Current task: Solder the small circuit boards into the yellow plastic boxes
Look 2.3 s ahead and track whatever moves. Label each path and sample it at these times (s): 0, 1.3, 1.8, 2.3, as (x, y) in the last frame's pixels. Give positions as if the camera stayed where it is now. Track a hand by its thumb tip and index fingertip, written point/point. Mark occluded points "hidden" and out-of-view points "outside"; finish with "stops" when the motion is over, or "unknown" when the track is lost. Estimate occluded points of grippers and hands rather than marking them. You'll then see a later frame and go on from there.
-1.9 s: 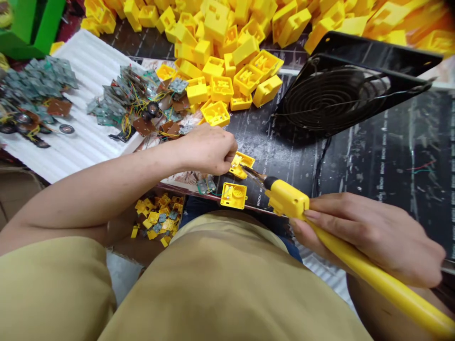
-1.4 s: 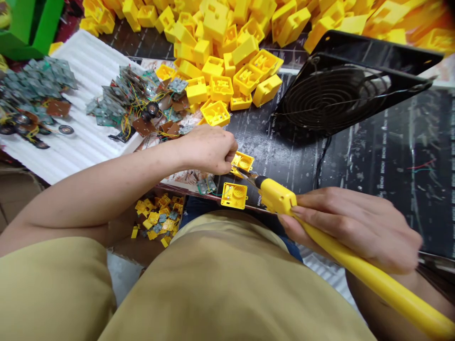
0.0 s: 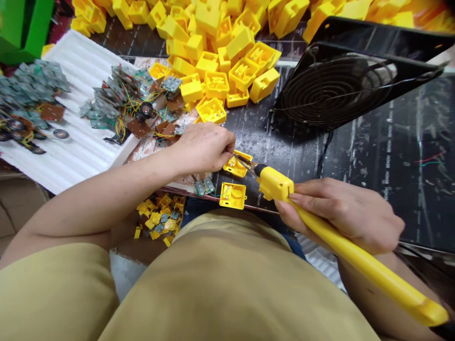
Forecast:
yellow soldering iron: (299, 206) hidden hidden (342, 279)
left hand: (223, 153)/(225, 154) (224, 149)/(222, 151) (237, 210)/(249, 183) (263, 244)/(265, 235)

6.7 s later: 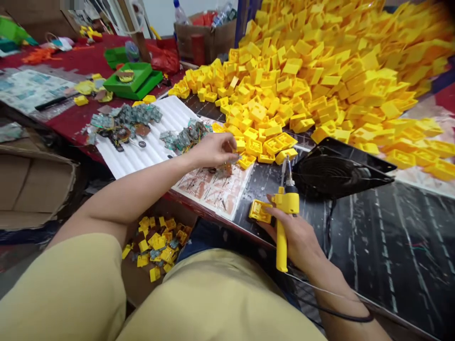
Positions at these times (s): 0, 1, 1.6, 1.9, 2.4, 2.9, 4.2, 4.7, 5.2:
yellow soldering iron: (284, 216) (288, 215) (297, 218) (279, 217) hidden hidden (323, 263) (340, 259) (328, 258)
small green circuit board: hidden (227, 193) hidden hidden hidden hidden hidden (224, 210) (224, 210)
left hand: (236, 157)/(235, 151) (247, 194)/(238, 187) (233, 193)/(229, 186) (228, 196)/(232, 199) (239, 202)/(238, 206) (241, 207)/(239, 212) (240, 207)/(236, 210) (239, 206)/(237, 207) (245, 200)/(243, 205)
right hand: (263, 221)/(264, 210) (261, 225)/(268, 203) (267, 233)/(274, 211) (257, 225)/(260, 208) unknown

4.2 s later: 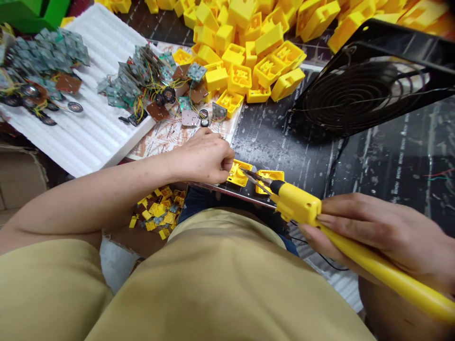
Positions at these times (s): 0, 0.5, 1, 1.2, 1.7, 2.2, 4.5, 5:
yellow soldering iron: (323, 227) (346, 220) (329, 218) (319, 220) (317, 221) (351, 199) (317, 201) (337, 197)
yellow plastic box: (239, 173) (238, 172) (238, 173) (239, 172) (239, 172) (239, 171) (241, 191) (241, 191)
yellow plastic box: (270, 182) (270, 182) (270, 182) (270, 182) (270, 182) (270, 182) (250, 158) (250, 157)
left hand: (224, 169)/(220, 174) (220, 169)/(220, 170) (228, 160)/(227, 166) (229, 162)/(226, 166) (228, 162)/(225, 168) (238, 173)/(241, 154) (236, 148)/(234, 151) (239, 150)/(235, 148)
right hand: (314, 227)/(322, 228) (318, 214)/(345, 189) (303, 213)/(318, 210) (303, 216)/(314, 218) (293, 220)/(307, 224) (306, 208)/(319, 175) (295, 199)/(309, 202) (313, 194)/(332, 198)

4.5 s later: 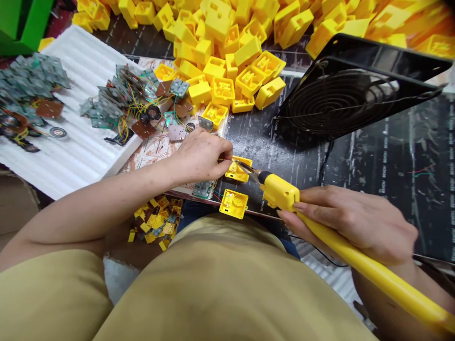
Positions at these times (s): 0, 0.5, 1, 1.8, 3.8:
yellow soldering iron: (304, 215) (322, 212) (333, 216) (316, 224) (363, 217)
left hand: (225, 161)/(224, 163) (228, 163)/(224, 161) (225, 163)/(221, 169) (229, 168)/(222, 176) (230, 166)/(225, 170)
right hand: (284, 212)/(296, 216) (300, 208)/(317, 214) (308, 207)/(333, 182) (293, 221)/(305, 225) (326, 213)/(347, 187)

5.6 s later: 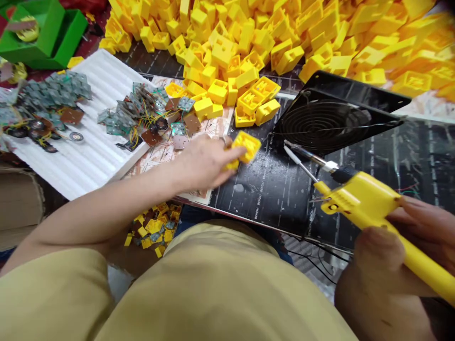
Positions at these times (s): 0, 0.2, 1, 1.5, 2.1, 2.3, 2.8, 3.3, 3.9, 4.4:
yellow soldering iron: hidden (352, 220) (281, 192) (254, 193) (258, 190) (259, 192) (278, 211) (304, 240) (292, 240) (307, 240)
yellow plastic box: (230, 163) (230, 185) (224, 191) (224, 191) (234, 192) (234, 191) stops
yellow plastic box: (247, 146) (256, 190) (256, 190) (254, 192) (252, 194) (253, 194) (265, 190) stops
small green circuit board: (178, 129) (178, 129) hidden hidden (198, 185) (200, 186) hidden hidden hidden hidden
brown circuit board with speaker: (181, 143) (181, 143) (192, 140) (198, 138) (181, 146) stops
left hand: (231, 166)/(240, 151) (229, 199)/(250, 169) (201, 164)/(198, 154) (192, 129)/(191, 137) (195, 182)/(197, 175) (203, 179)/(205, 180) (218, 181)/(220, 184) (222, 178)/(223, 180) (224, 177)/(220, 182) (225, 176)/(221, 181)

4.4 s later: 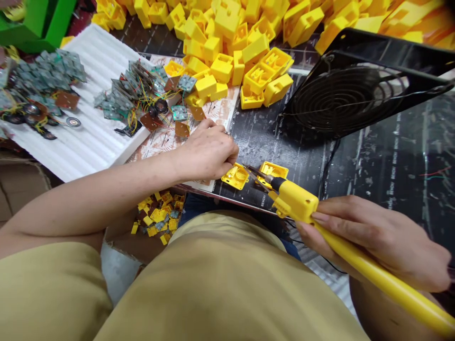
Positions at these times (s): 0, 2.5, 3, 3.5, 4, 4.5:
yellow soldering iron: (321, 225) (324, 226) (301, 223) (383, 208) (310, 174) (259, 160)
yellow plastic box: (235, 176) (235, 174) (236, 174) (235, 174) (238, 180) (231, 194)
yellow plastic box: (272, 175) (272, 175) (272, 175) (272, 175) (272, 177) (237, 163)
left hand: (229, 161)/(225, 167) (221, 169)/(218, 172) (221, 170)/(218, 172) (222, 169)/(218, 171) (234, 186)/(243, 170) (184, 119)/(188, 121)
right hand: (303, 221)/(306, 220) (304, 226)/(320, 227) (298, 233)/(307, 219) (334, 220)/(358, 177) (275, 194)/(280, 168) (243, 175)/(240, 155)

